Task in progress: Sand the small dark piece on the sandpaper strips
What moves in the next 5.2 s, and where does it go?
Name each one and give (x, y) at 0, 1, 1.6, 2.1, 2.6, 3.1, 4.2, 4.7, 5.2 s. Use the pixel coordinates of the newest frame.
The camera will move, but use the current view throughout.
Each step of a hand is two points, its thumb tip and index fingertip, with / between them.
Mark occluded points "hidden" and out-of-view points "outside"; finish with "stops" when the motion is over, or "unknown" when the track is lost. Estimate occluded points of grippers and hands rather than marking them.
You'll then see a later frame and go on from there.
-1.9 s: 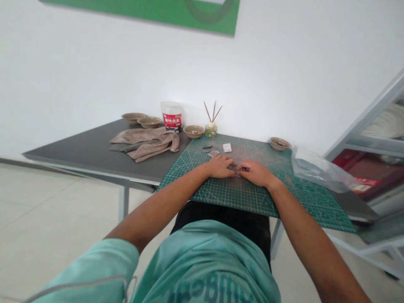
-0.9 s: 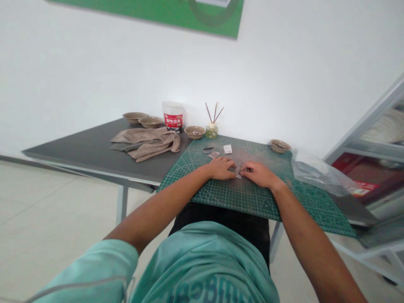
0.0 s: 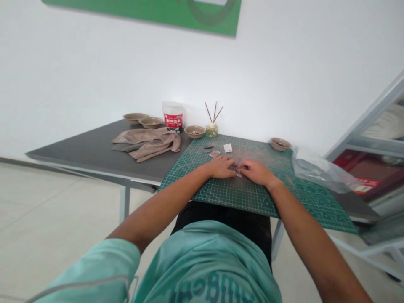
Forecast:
small dark piece: (236, 167) (242, 158) (245, 154) (243, 209) (227, 229) (220, 227) (225, 227) (240, 168) (243, 153)
left hand: (235, 176)/(235, 168) (243, 163)/(242, 157) (244, 161)/(248, 152) (240, 223)/(249, 204) (229, 240)/(233, 225) (223, 237)/(226, 226) (219, 222)/(228, 223) (239, 177)/(238, 167) unknown
right hand: (239, 171)/(238, 172) (245, 158)/(245, 160) (248, 157)/(249, 158) (249, 212)/(247, 207) (234, 230)/(225, 217) (229, 232)/(224, 220) (231, 227)/(226, 213) (243, 170)/(241, 162) (244, 152)/(248, 151)

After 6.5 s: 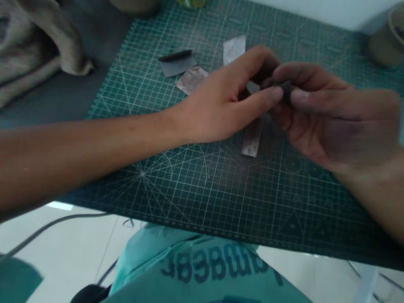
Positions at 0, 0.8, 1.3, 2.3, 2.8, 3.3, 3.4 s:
small dark piece: (284, 90) (266, 67) (284, 80) (277, 69) (270, 77) stops
left hand: (283, 92)/(280, 85) (273, 78)/(269, 71) (282, 77)/(285, 71) (272, 71)/(264, 70) (276, 69)/(260, 98) (268, 67)/(257, 99) (268, 71)/(261, 96)
right hand: (285, 92)/(293, 73) (272, 64)/(268, 58) (286, 89)/(290, 65) (285, 77)/(288, 55) (273, 89)/(285, 69) (267, 96)/(275, 59) (269, 94)/(274, 61)

